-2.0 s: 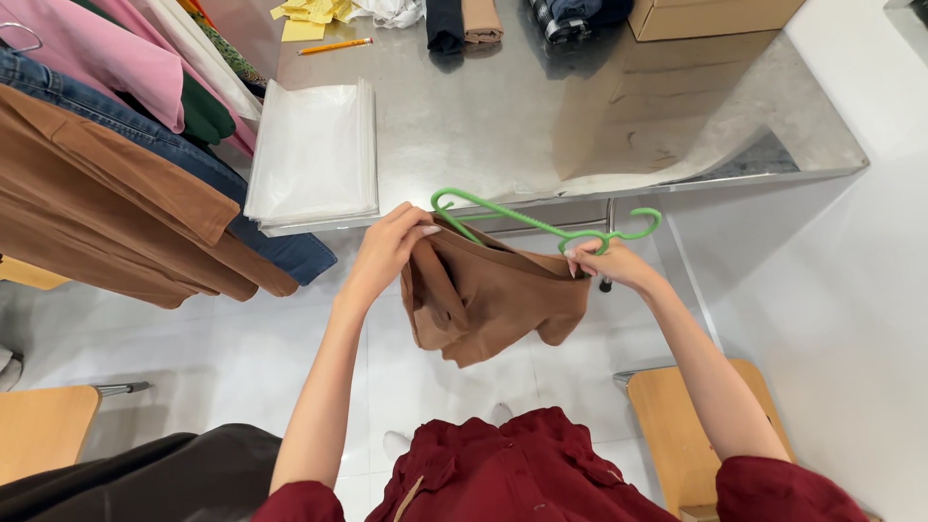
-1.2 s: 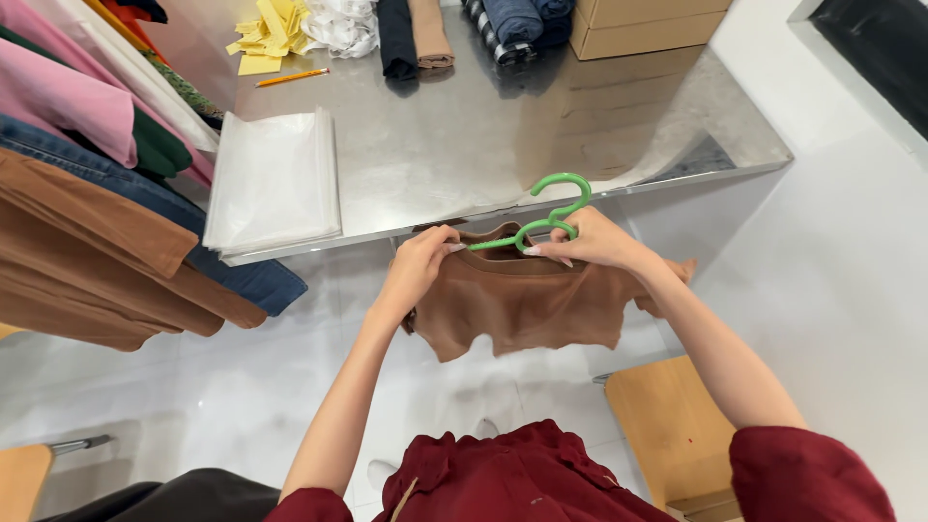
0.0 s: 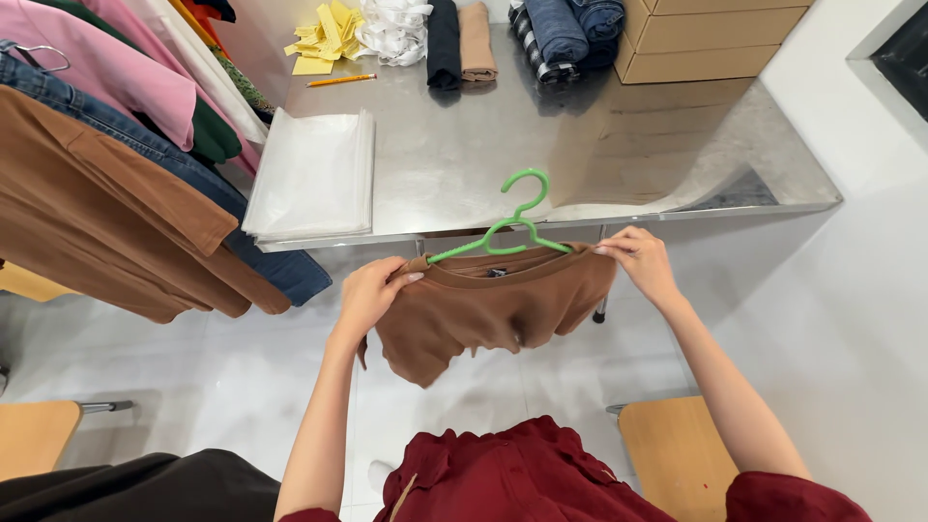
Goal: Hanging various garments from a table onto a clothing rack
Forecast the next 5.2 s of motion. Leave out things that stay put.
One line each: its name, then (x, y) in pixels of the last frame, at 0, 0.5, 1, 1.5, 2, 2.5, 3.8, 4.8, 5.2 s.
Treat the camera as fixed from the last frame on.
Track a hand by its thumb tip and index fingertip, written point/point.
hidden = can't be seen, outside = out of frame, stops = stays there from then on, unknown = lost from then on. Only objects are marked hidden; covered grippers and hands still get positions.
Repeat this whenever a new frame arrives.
brown T-shirt: (486, 312) (460, 320) (410, 308) (272, 275) (63, 245) (46, 233) (190, 265) stops
green plastic hanger: (508, 232) (436, 230) (298, 189) outside outside outside outside hidden hidden
left hand: (416, 275)/(407, 280) (349, 293)/(344, 298) (252, 246)/(247, 245) (53, 191)/(19, 177) outside outside outside (500, 76)/(506, 79) (500, 47)/(506, 53)
right hand: (598, 250)/(598, 244) (573, 251)/(573, 247) (452, 223)/(462, 230) (216, 198)/(229, 202) outside/(14, 147) outside (75, 43)/(74, 35) (636, 106)/(627, 108) (563, 91)/(561, 95)

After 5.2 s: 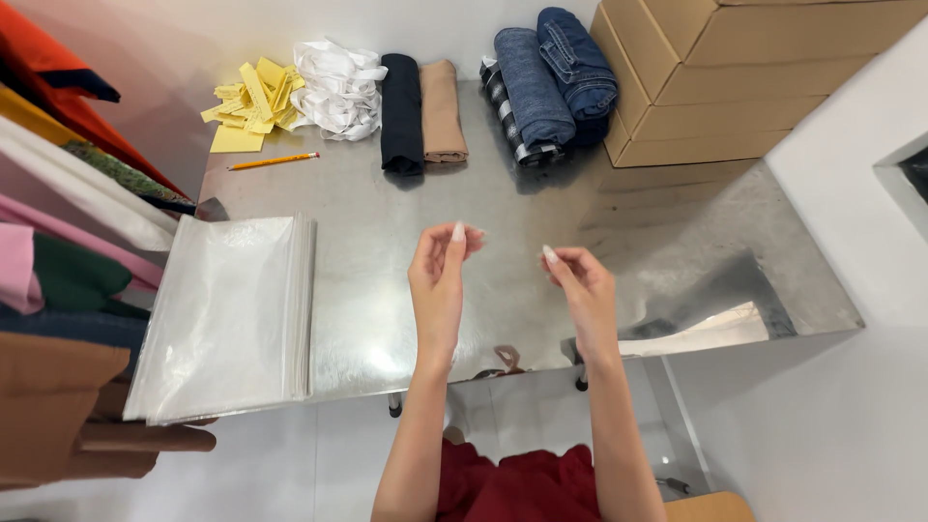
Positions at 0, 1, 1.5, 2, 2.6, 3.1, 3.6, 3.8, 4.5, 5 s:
tan top with pink label: (442, 112) (442, 112) (466, 143) (486, 227) (496, 298) (571, 313) (540, 320) (513, 322) (496, 326) (492, 331)
left hand: (459, 226)/(469, 227) (397, 124)/(405, 128) (450, 196)/(448, 200) (500, 245)/(483, 254) (494, 315)/(477, 320) (584, 323)/(558, 314) (524, 318)/(486, 312) (480, 320)/(463, 317) (441, 341)/(425, 339) (422, 352)/(402, 351)
right hand: (548, 252)/(546, 251) (454, 145)/(472, 163) (498, 184)/(504, 194) (528, 272)/(533, 279) (556, 318)/(558, 317) (593, 307)/(559, 319) (579, 312)/(545, 324) (570, 318)/(537, 329) (571, 331)/(584, 306) (566, 341)/(597, 320)

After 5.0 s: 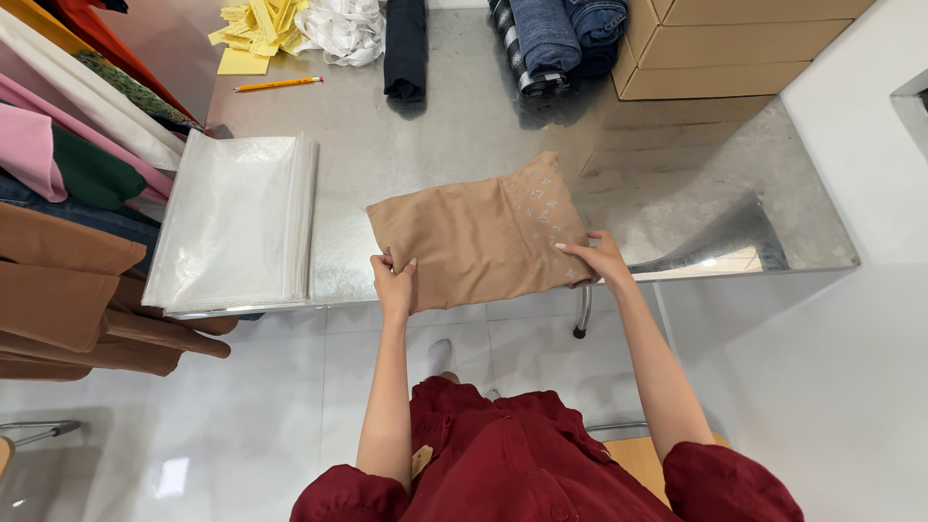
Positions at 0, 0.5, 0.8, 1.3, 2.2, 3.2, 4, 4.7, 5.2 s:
tan top with pink label: (478, 236) (497, 236) (499, 236) (512, 238) (514, 242) (452, 372) outside outside hidden
left hand: (413, 262)/(394, 261) (430, 261)/(412, 255) (428, 262)/(412, 255) (425, 263)/(409, 256) (438, 259)/(411, 252) (554, 349)/(530, 353) outside/(483, 515) (465, 510)/(453, 517) outside
right hand: (549, 247)/(584, 235) (573, 236)/(586, 238) (577, 242)/(607, 244) (613, 247)/(629, 218) (556, 279)/(568, 270) (594, 337)/(597, 333) (526, 494)/(521, 488) (483, 498)/(491, 460) outside/(446, 495)

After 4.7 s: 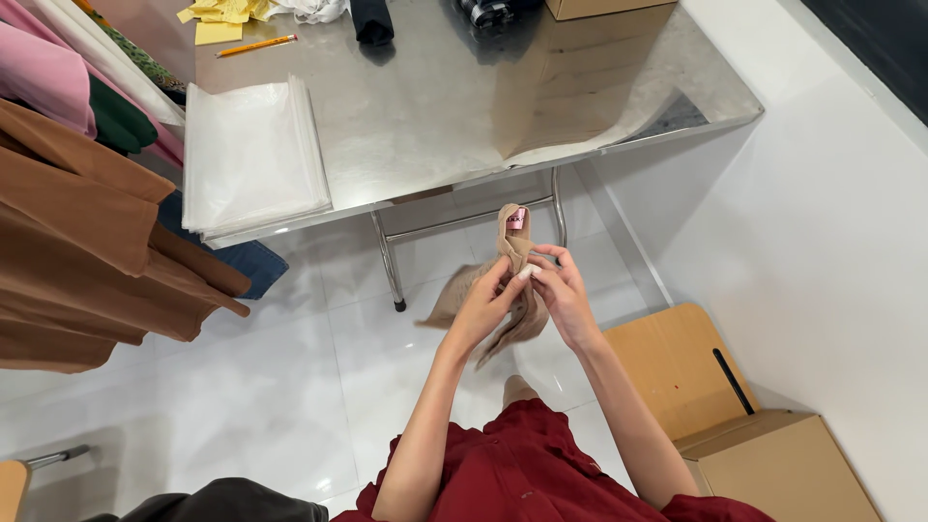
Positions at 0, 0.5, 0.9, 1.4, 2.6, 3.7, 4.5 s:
tan top with pink label: (500, 290) (499, 324) (492, 343) (453, 312) (257, 365) outside (121, 379)
left hand: (526, 275)/(517, 292) (519, 290)/(512, 302) (504, 284)/(504, 306) (352, 274)/(366, 299) (41, 371)/(83, 385) outside outside/(11, 292)
right hand: (537, 270)/(535, 249) (504, 299)/(509, 269) (513, 275)/(517, 277) (571, 238)/(565, 245) (328, 220)/(353, 240) outside (138, 222)/(182, 258)

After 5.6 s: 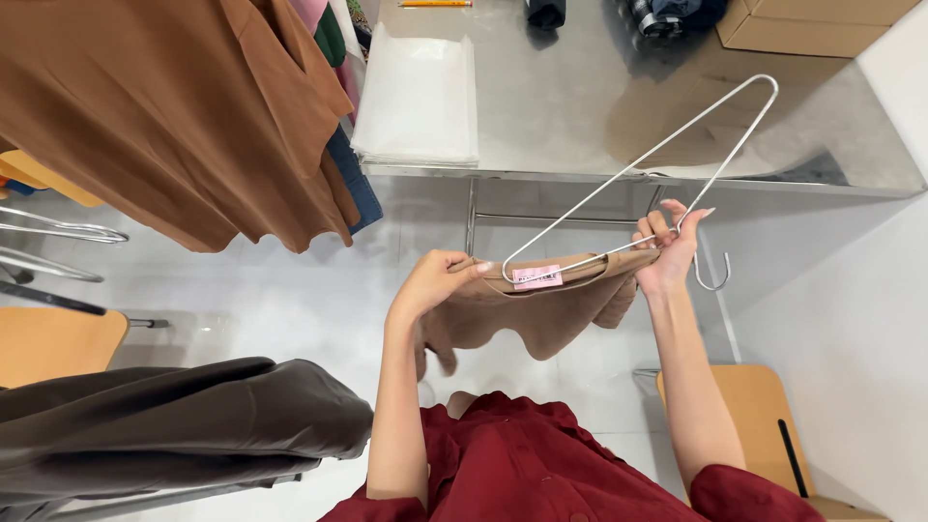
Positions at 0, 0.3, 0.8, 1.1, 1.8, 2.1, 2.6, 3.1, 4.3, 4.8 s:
tan top with pink label: (529, 307) (516, 300) (527, 289) (548, 282) (551, 289) (531, 300) (510, 292) (478, 270) (105, 109) (30, 100)
silver wire hanger: (667, 196) (638, 206) (591, 238) (608, 235) (586, 233) (572, 233) (556, 223) (508, 196) outside outside
left hand: (485, 268)/(471, 279) (481, 232)/(477, 254) (446, 213)/(461, 230) (487, 226)/(497, 224) (502, 222)/(498, 231) (508, 234)/(498, 229) (456, 230)/(450, 234) (417, 218)/(416, 218) (113, 84)/(101, 87) (92, 98)/(81, 100)
right hand: (708, 211)/(668, 204) (683, 207)/(615, 201) (597, 241)/(600, 227) (624, 237)/(617, 225) (584, 221)/(569, 218) (574, 222)/(561, 213) (623, 236)/(617, 224) (590, 180)/(589, 179) (205, 5)/(226, 28) outside/(118, 11)

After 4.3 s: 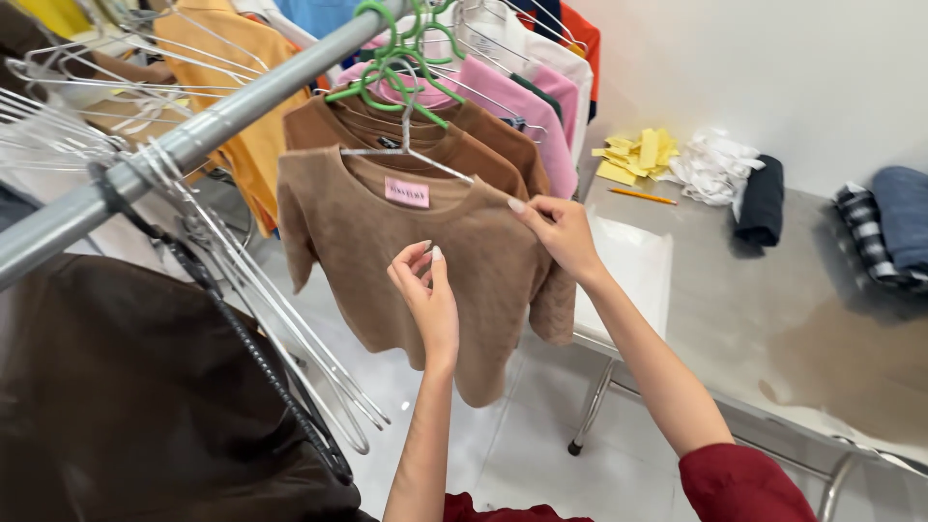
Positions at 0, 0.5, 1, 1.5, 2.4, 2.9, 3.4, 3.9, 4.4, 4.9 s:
tan top with pink label: (420, 261) (383, 242) (487, 304) stops
silver wire hanger: (406, 152) (349, 122) (359, 123) (359, 123) hidden hidden hidden hidden hidden hidden
rolled black garment: (761, 200) (761, 200) (761, 200) (761, 200) (761, 200) (761, 200) (761, 200) (754, 209) (800, 257) (806, 282)
left hand: (439, 252)/(428, 248) (420, 254)/(409, 251) (427, 275)/(419, 270) (521, 352)/(517, 348) (788, 327)/(782, 324) (853, 248)/(850, 247) (782, 249)/(773, 245) (774, 262)/(776, 256) (808, 327)/(825, 325) (778, 320)/(798, 320)
right hand: (512, 207)/(517, 223) (444, 181)/(451, 194) (566, 204)/(570, 200) (747, 357)/(741, 361) outside outside outside outside/(920, 290) (823, 286)/(832, 295) (785, 321)/(792, 316)

